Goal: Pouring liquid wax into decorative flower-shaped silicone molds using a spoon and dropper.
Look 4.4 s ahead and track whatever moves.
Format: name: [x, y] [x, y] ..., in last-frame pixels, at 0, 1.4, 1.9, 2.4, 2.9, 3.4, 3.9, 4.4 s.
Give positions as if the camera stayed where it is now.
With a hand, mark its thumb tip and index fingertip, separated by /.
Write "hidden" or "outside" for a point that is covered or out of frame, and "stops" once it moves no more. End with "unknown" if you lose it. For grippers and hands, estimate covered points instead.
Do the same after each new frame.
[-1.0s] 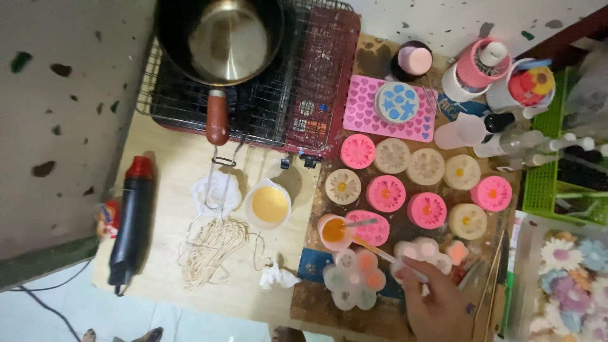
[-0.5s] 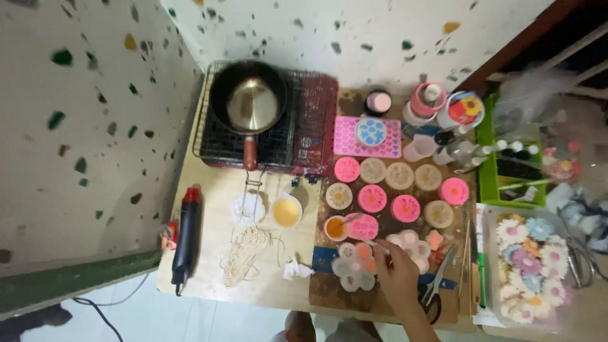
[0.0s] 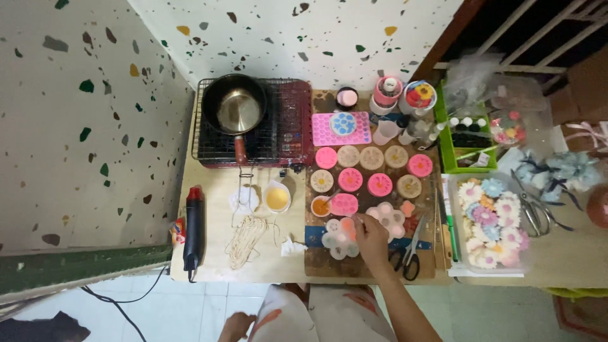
small pink silicone cup: [321, 206] [324, 202] [321, 203] [323, 203] [319, 201] [349, 152] outside hidden
small metal spoon: [332, 198] [331, 195] [329, 196] [328, 197] [327, 198] [370, 154] hidden outside
left hand: [258, 317]/[254, 323] [329, 220]/[311, 194] [326, 217]/[314, 192] [331, 214]/[321, 193] [321, 209]/[315, 193] [346, 163]/[345, 143] unknown
right hand: [356, 219]/[358, 214] [335, 194]/[336, 190] [326, 207]/[325, 203] [335, 208]/[335, 199] [331, 207]/[329, 193] [362, 167]/[369, 144] outside unknown

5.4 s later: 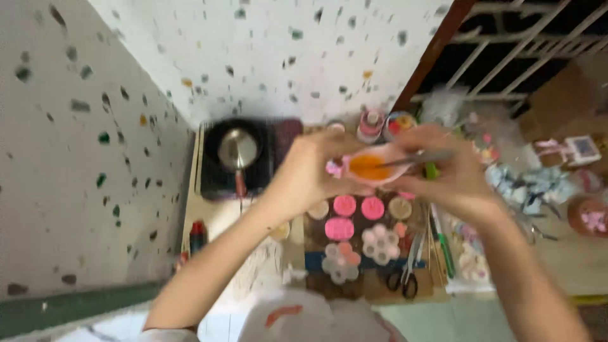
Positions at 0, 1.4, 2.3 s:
small pink silicone cup: [374, 167] [319, 239] [320, 240]
left hand: [368, 189]/[369, 155] [324, 248]/[313, 229] [315, 247]/[311, 238]
right hand: [387, 182]/[390, 152] [326, 242]/[325, 239] [323, 245]/[321, 240]

